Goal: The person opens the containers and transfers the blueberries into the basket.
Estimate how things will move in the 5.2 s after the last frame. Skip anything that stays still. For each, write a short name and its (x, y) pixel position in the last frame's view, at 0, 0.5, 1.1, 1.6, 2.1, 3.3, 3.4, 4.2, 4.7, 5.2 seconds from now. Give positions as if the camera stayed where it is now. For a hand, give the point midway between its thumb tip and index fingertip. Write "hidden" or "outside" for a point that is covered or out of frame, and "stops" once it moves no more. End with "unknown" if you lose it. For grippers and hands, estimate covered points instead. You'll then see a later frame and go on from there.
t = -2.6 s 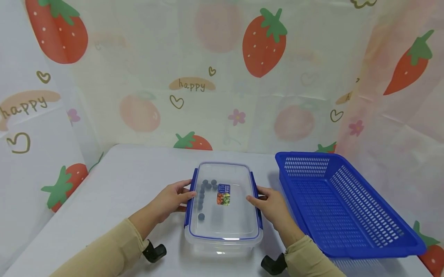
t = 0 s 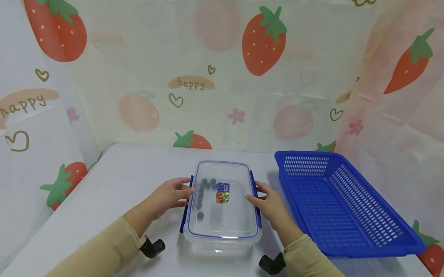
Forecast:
right hand: (245, 185) (246, 184) (249, 184) (253, 185) (255, 189) (249, 186) stops

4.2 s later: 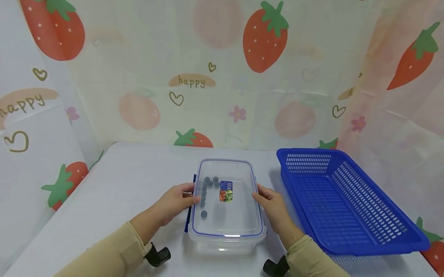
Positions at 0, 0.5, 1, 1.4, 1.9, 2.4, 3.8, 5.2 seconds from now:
clear plastic lid with blue rim and label: (226, 196) (227, 195) (228, 194) (230, 193) (230, 191) (222, 181) (145, 171) (121, 201)
left hand: (200, 187) (201, 186) (201, 186) (202, 186) (201, 183) (193, 175) (117, 171) (95, 199)
right hand: (249, 185) (249, 185) (250, 183) (252, 181) (254, 178) (248, 168) (183, 159) (157, 190)

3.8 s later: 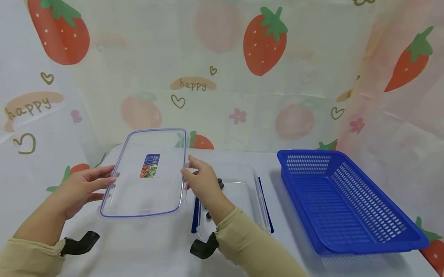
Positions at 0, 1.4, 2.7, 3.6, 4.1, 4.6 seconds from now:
clear plastic lid with blue rim and label: (148, 172) (124, 201) (134, 207) stops
left hand: (121, 172) (98, 200) (110, 206) (106, 195) (117, 179) (144, 169)
right hand: (185, 160) (159, 191) (164, 199) (161, 189) (162, 174) (203, 155)

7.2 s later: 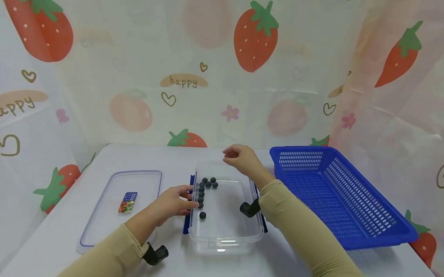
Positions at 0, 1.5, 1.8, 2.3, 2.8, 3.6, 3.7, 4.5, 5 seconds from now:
blueberry: (215, 185) (215, 185) (215, 185) (215, 185) (213, 186) (211, 193) (210, 196) (206, 202) (207, 200)
right hand: (221, 156) (215, 179) (214, 181) (215, 184) (214, 183) (211, 190) (211, 190) (206, 196) (207, 196)

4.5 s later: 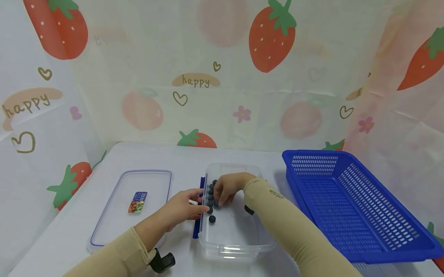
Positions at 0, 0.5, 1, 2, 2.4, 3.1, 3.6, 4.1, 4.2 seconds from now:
blueberry: (217, 205) (218, 203) (216, 188) (251, 152) (278, 149) (309, 161) (310, 170) hidden hidden
right hand: (216, 198) (217, 198) (215, 185) (248, 154) (273, 151) (301, 161) (306, 166) (304, 162) (301, 159)

